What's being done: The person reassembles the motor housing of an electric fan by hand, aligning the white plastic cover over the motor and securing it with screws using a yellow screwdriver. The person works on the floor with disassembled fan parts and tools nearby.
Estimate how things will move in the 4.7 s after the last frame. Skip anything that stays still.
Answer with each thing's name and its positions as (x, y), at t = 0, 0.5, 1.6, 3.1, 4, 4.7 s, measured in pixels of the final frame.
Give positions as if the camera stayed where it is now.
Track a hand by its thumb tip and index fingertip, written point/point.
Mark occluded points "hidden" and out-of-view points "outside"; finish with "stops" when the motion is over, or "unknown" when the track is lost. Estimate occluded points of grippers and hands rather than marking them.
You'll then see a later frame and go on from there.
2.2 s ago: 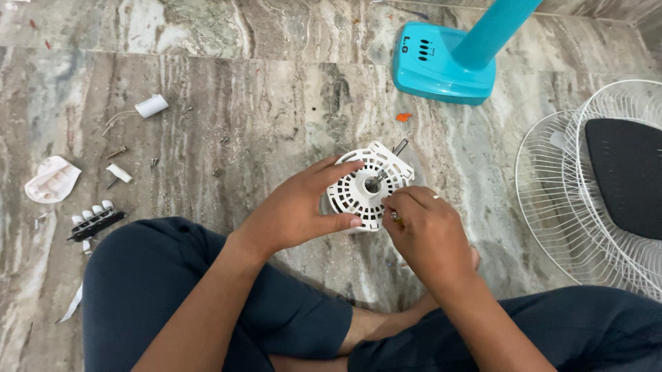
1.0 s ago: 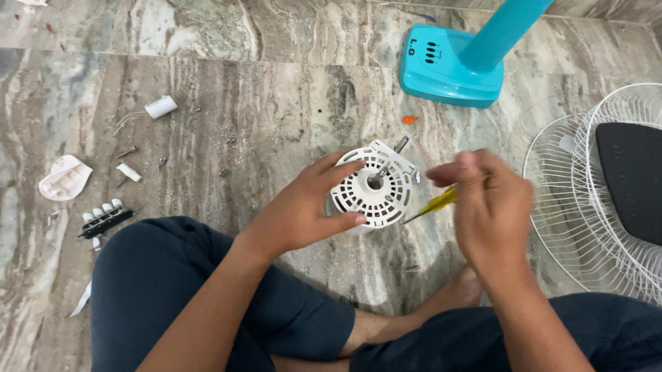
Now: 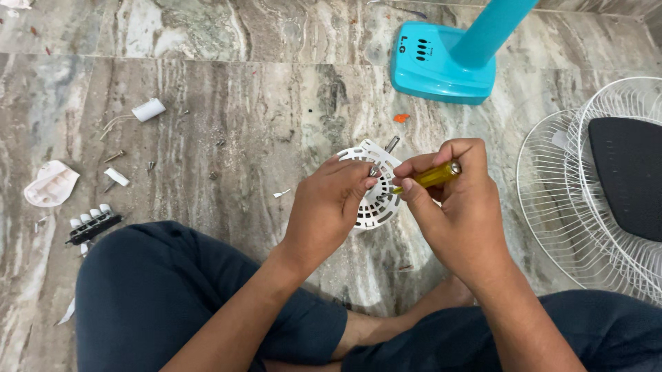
yellow screwdriver: (424, 181) (416, 182) (413, 181) stops
right hand: (407, 182)/(439, 163) (396, 189)/(414, 159) (403, 191)/(410, 151) (409, 180)/(415, 150) (408, 181)/(413, 147) (421, 184)/(419, 146)

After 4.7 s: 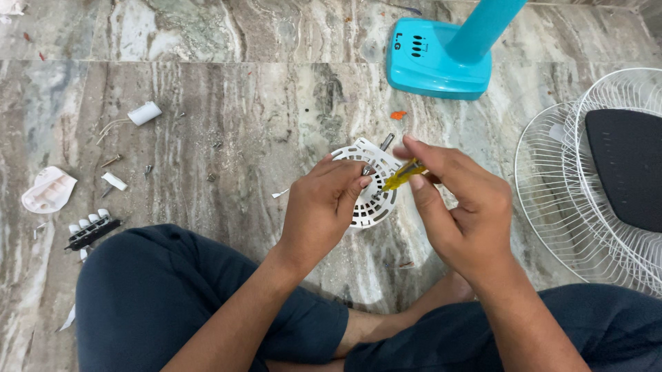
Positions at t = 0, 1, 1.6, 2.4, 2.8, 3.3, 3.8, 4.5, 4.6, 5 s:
right hand: (414, 181)/(410, 143) (406, 181)/(400, 142) (390, 189)/(396, 157) (403, 178)/(402, 147) (392, 188)/(406, 140) (388, 184)/(394, 151) (400, 184)/(393, 137) (401, 179)/(395, 131) (402, 180)/(395, 140) (390, 177)/(401, 143)

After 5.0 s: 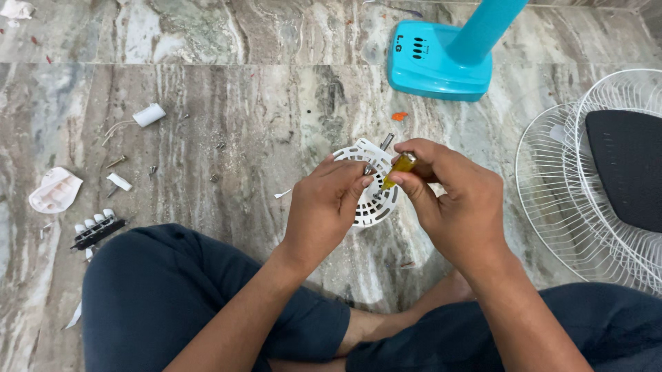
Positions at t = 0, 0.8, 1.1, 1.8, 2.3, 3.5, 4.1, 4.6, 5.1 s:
right hand: (392, 176)/(403, 142) (394, 178)/(401, 140) (389, 186)/(393, 145) (388, 176)/(409, 137) (393, 185)/(395, 147) (396, 183)/(417, 161) (398, 183)/(402, 134) (384, 187)/(407, 165) (390, 191)/(399, 162)

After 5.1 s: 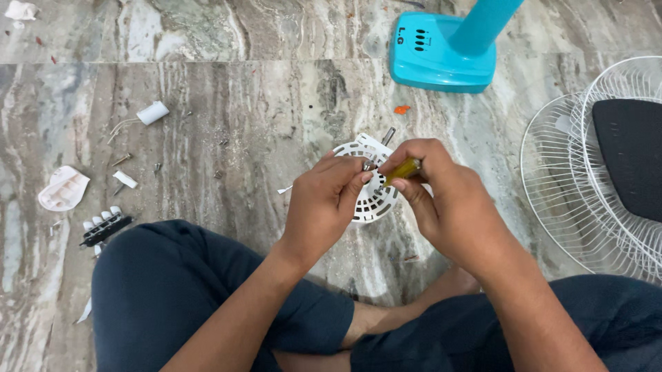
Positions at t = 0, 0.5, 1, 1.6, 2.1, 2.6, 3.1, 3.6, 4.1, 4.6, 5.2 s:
right hand: (390, 184)/(398, 154) (382, 177)/(403, 142) (387, 188)/(399, 172) (389, 186)/(392, 149) (385, 180)/(412, 161) (398, 179)/(390, 142) (385, 183)/(408, 162) (397, 179)/(396, 161) (388, 175)/(408, 133) (389, 184)/(407, 164) (385, 178)/(392, 147)

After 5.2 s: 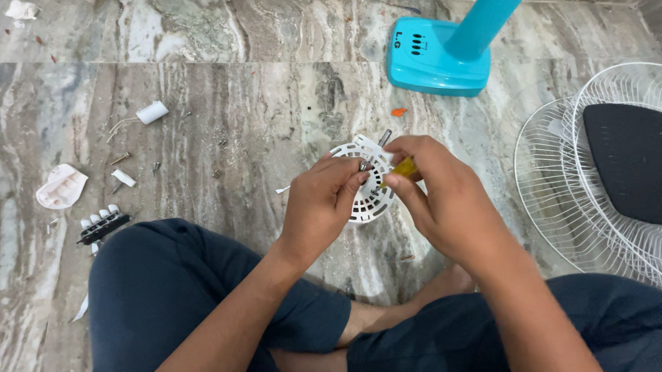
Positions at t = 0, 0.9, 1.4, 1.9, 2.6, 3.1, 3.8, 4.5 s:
right hand: (384, 178)/(391, 146) (387, 188)/(403, 160) (384, 185)/(398, 168) (385, 190)/(397, 164) (382, 184)/(405, 167) (393, 178)/(395, 166) (396, 181)/(399, 133) (386, 180)/(402, 162)

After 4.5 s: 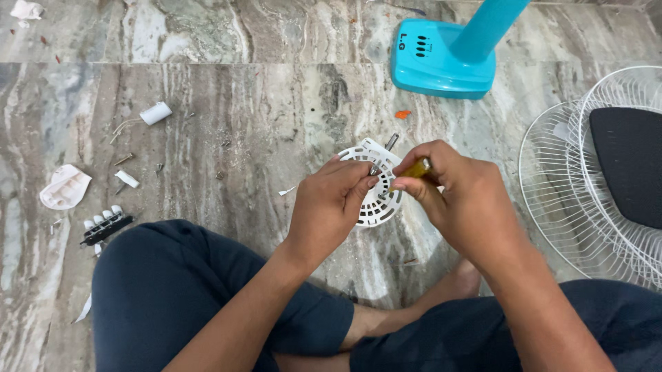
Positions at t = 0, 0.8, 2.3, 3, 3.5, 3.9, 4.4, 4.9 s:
yellow screwdriver: (413, 172) (412, 172) (247, 172) (243, 161) (264, 161) (393, 178) (425, 178) (419, 177)
small metal screw: (220, 176) (220, 176) (220, 176) (226, 170) (239, 163) (359, 177) (401, 174) (394, 172)
left hand: (374, 179)/(371, 175) (375, 177)/(374, 167) (198, 153)/(192, 156) (205, 154)/(195, 151) (242, 134)/(238, 129) (345, 179)/(338, 151) (355, 228)/(346, 149) (356, 226)/(335, 149)
right hand: (393, 182)/(409, 164) (387, 183)/(408, 167) (234, 178)/(226, 159) (231, 170)/(235, 163) (238, 165)/(244, 164) (362, 186)/(370, 178) (399, 179)/(406, 173) (396, 180)/(402, 174)

